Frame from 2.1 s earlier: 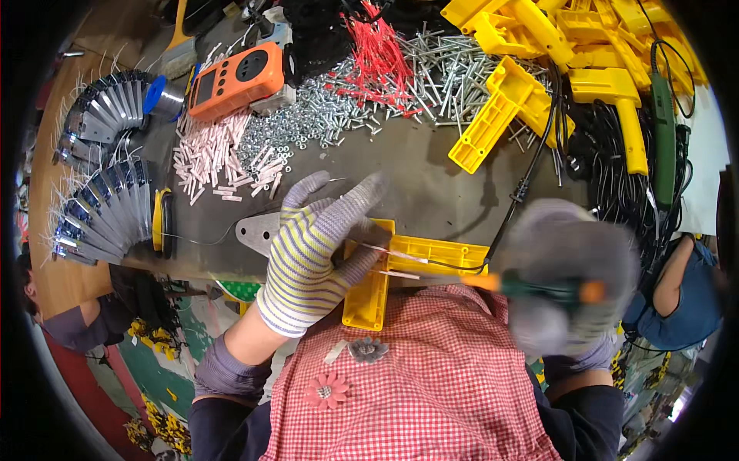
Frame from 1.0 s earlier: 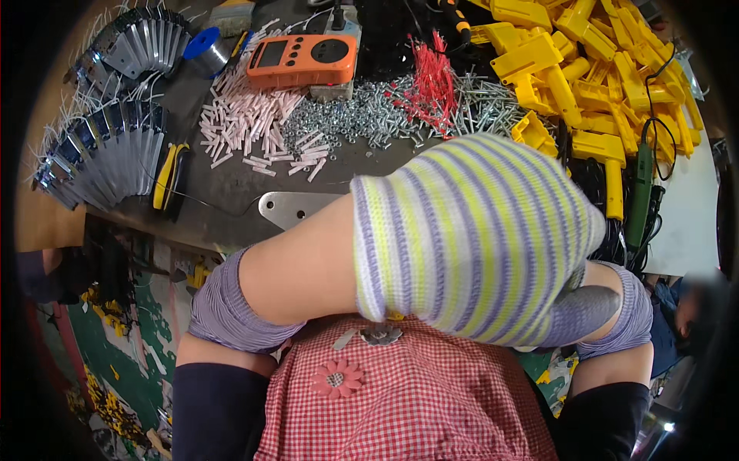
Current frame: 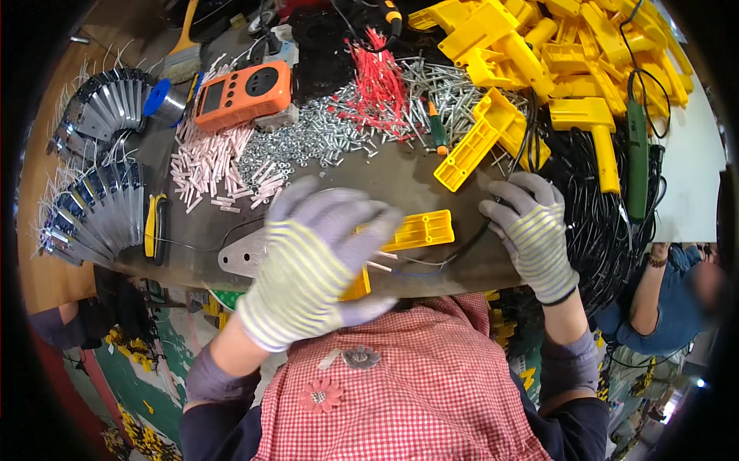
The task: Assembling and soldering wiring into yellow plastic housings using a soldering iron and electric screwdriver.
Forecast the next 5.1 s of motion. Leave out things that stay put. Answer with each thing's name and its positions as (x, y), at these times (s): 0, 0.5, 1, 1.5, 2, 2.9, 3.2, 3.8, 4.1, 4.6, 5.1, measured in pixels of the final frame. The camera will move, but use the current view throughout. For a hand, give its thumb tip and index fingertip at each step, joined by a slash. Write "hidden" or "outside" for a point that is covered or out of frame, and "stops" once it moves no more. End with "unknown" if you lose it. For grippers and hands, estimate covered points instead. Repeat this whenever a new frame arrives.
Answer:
yellow housing base half: (406, 233) (385, 235) (384, 237) (353, 237) (347, 228) (361, 236) (364, 237) (368, 238) (334, 220) (351, 259) (374, 247)
yellow housing cover half: (494, 131) (494, 131) (494, 131) (494, 131) (494, 131) (454, 168) (526, 118) (551, 220) (361, 266) (340, 257) (370, 245)
perforated metal heating plate: (247, 254) (250, 256) (254, 256) (267, 252) (267, 252) (267, 252) (267, 252) (251, 253) (237, 260) (232, 262) (252, 258)
black power cord: (484, 227) (447, 228) (451, 225) (507, 199) stops
left hand: (389, 300)/(384, 215) (366, 259)/(363, 250) (362, 250)/(368, 235) (358, 321)/(353, 296) (361, 331)/(360, 294) (363, 312)/(358, 276) (364, 306)/(359, 274) (360, 299)/(360, 275) (346, 297)/(334, 287) (359, 319)/(363, 216) (370, 334)/(381, 224)
right hand: (504, 223)/(492, 202) (452, 245)/(460, 224) (474, 232)/(465, 220) (398, 260)/(391, 250) (366, 256)/(345, 234) (472, 178)/(453, 156) (560, 135)/(594, 109) (507, 261)/(480, 221) (389, 251)/(398, 209) (386, 241)/(391, 209) (383, 194)/(402, 197)

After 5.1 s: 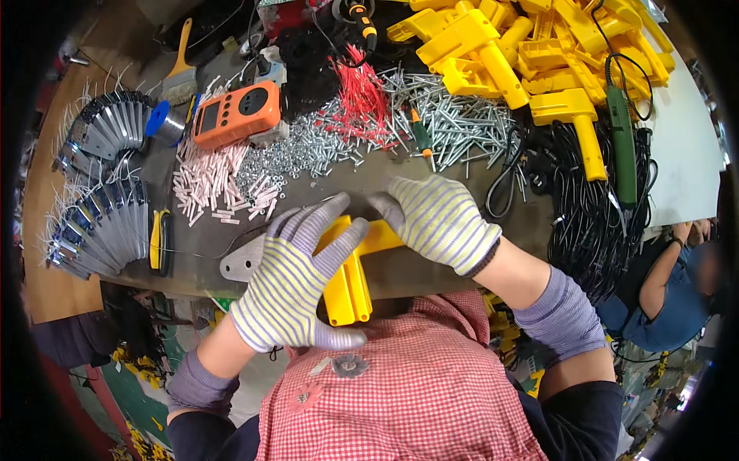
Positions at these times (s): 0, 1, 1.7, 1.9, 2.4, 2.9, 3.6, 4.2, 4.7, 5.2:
yellow housing base half: (363, 250) (337, 249) stops
yellow housing cover half: (357, 247) (327, 247) stops
long silver bolt: hidden hidden (336, 184) (359, 196) (352, 209) (344, 222) stops
long silver bolt: hidden hidden hidden (363, 262) (357, 255) (349, 255) stops
left hand: (364, 336)/(368, 228) (389, 269)/(403, 206) (329, 172)/(324, 155) (351, 202)/(352, 188) (376, 223)/(389, 210) (314, 173)/(321, 159) (316, 224)/(315, 213) (319, 222)/(314, 213) (341, 169)/(338, 158) (338, 171)/(332, 160)
right hand: (371, 200)/(391, 203) (460, 162)/(458, 152) (396, 258)/(392, 235) (387, 278)/(383, 259) (379, 271)/(371, 255) (378, 232)/(363, 210) (355, 164)/(340, 147) (380, 166)/(362, 142) (414, 216)/(395, 181) (378, 175)/(365, 143)

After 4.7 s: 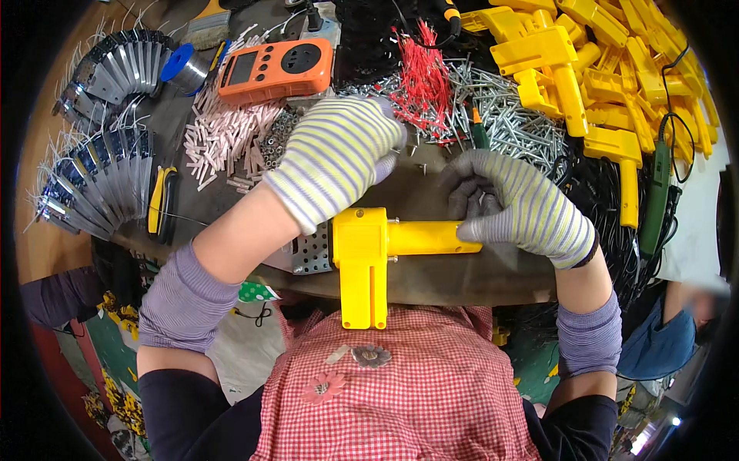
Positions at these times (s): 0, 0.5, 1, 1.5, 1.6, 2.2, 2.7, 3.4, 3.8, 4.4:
yellow housing base half: (379, 248) (379, 248) (379, 248) (379, 248) (379, 248) (379, 248) (414, 243) (448, 234) (458, 237) (461, 234)
yellow housing cover half: (368, 243) (368, 243) (368, 243) (368, 243) (368, 243) (368, 243) (418, 233) (450, 225) (459, 232) (462, 227)
perforated metal heating plate: (298, 252) (298, 252) (298, 252) (298, 252) (298, 252) (298, 252) (265, 232) (281, 230) stops
green electric screwdriver: (656, 198) (656, 198) (656, 198) (656, 198) (656, 198) (656, 198) (656, 198) (672, 249) (621, 239) (623, 261)
left hand: (387, 156)/(385, 143) (380, 155)/(376, 142) (339, 304)/(334, 288) (344, 338)/(351, 332) (344, 341)/(350, 335) (346, 307)/(345, 307) (429, 260)/(440, 212) (449, 252)/(431, 219) (446, 250)/(431, 230) (433, 246)/(432, 225)
right hand: (463, 226)/(446, 183) (422, 168)/(414, 130) (420, 224)/(419, 211) (397, 337)/(389, 329) (405, 311)/(401, 302) (451, 184)/(449, 161) (491, 253)/(491, 230) (693, 288)/(675, 157) (613, 261)/(535, 153) (571, 269)/(547, 180)

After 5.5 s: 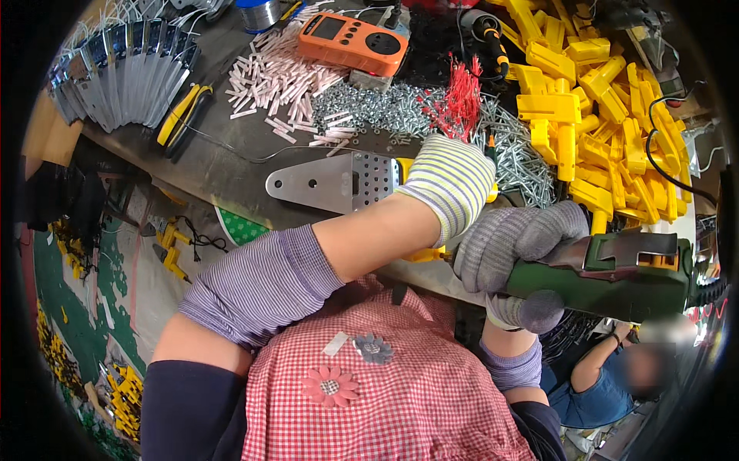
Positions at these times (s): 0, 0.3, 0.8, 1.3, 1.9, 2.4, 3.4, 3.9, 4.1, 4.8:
yellow housing base half: (404, 169) (404, 169) (412, 170) (435, 243) (417, 253) (429, 240) (408, 249) (413, 254) (405, 254) (403, 246)
yellow housing cover half: (425, 252) (426, 256) (414, 169) (423, 251) (417, 246) (420, 237) (398, 245) (402, 250) (394, 249) (393, 242)
perforated metal heating plate: (337, 183) (337, 184) (344, 188) (294, 212) (378, 241) (365, 241) (340, 246) (347, 249) (342, 247) (321, 219)
green electric screwdriver: (589, 280) (586, 271) (562, 290) (645, 305) (566, 170) (583, 193) (534, 230) (530, 229) (527, 226) (526, 235)
left hand: (472, 182)/(471, 175) (474, 178)/(470, 174) (478, 188)/(472, 178) (433, 225)/(446, 183) (391, 271)/(397, 196) (384, 270)/(403, 182) (362, 268)/(393, 201) (365, 269)/(398, 209) (362, 269)/(396, 209) (336, 149)/(336, 142)
right hand: (567, 311)/(529, 246) (544, 328)/(551, 232) (491, 328)/(482, 256) (529, 275)/(497, 160) (524, 219)/(483, 163) (660, 223)/(627, 135) (593, 230)/(573, 202) (593, 226)/(570, 201) (591, 226)/(569, 201) (593, 240)/(567, 204)

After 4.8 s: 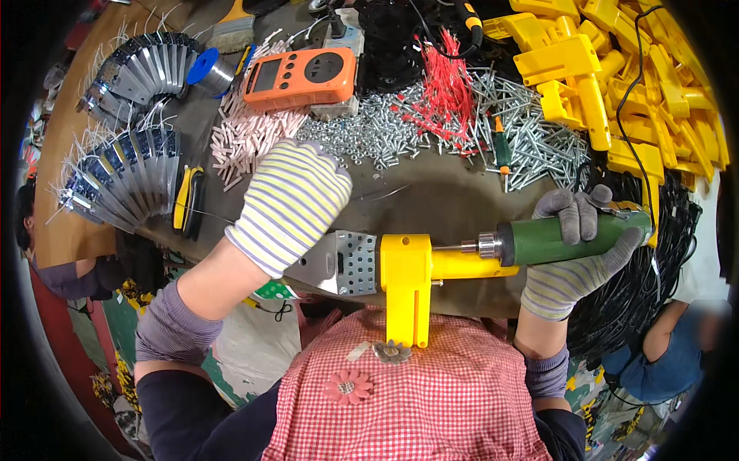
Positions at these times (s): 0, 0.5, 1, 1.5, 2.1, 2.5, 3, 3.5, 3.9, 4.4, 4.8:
perforated metal heating plate: (333, 262) (362, 265) (362, 265) (360, 265) (362, 262) (356, 258) (345, 256) (347, 254) (355, 270) (357, 262) (328, 259)
green electric screwdriver: (560, 239) (558, 242) (558, 242) (558, 243) (557, 244) (560, 247) (566, 280) (563, 280) (560, 278) (554, 274) (554, 278)
left hand: (331, 187)/(328, 180) (358, 253)/(351, 247) (364, 263)/(357, 254) (366, 266)/(360, 253) (364, 265)/(360, 255) (360, 263)/(353, 256) (350, 258)/(346, 251) (342, 258)/(336, 252) (352, 256)/(353, 236) (340, 250)/(344, 239) (293, 196)/(298, 183)
right hand: (643, 232)/(606, 191) (641, 238)/(609, 203) (620, 221)/(604, 198) (618, 222)/(603, 203) (619, 227)/(606, 206) (618, 233)/(605, 210) (631, 268)/(616, 238) (626, 270)/(614, 243) (625, 269)/(610, 241) (619, 266)/(604, 239) (619, 267)/(603, 240)

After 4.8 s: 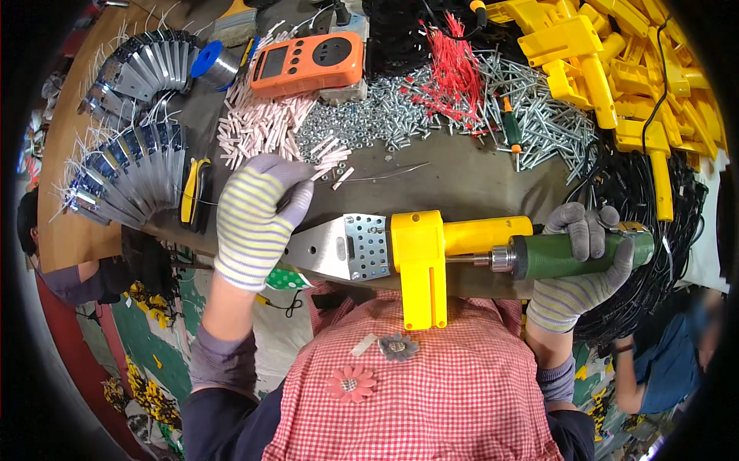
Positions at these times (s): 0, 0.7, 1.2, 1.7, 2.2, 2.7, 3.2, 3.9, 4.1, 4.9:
perforated metal heating plate: (341, 247) (341, 247) (341, 247) (358, 230) (358, 230) (356, 242) (338, 241) (369, 247) (368, 240) (363, 244)
green electric screwdriver: (568, 255) (570, 246) (568, 248) (567, 248) (565, 252) (593, 258) (578, 218) (567, 208) (569, 214) (564, 204)
left hand: (302, 182)/(306, 169) (322, 171)/(322, 161) (373, 272)/(366, 268) (377, 276)/(371, 261) (381, 276)/(381, 262) (368, 281)/(360, 242) (357, 286)/(364, 276) (373, 252)/(357, 242) (372, 251)/(356, 241) (374, 250)/(365, 230)
right hand: (632, 240)/(615, 213) (631, 232)/(614, 205) (632, 230)/(614, 208) (632, 233)/(613, 214) (631, 237)/(613, 225) (671, 268)/(651, 208) (662, 217)/(630, 171) (620, 181)/(605, 161) (625, 189)/(612, 161) (619, 180)/(606, 156)

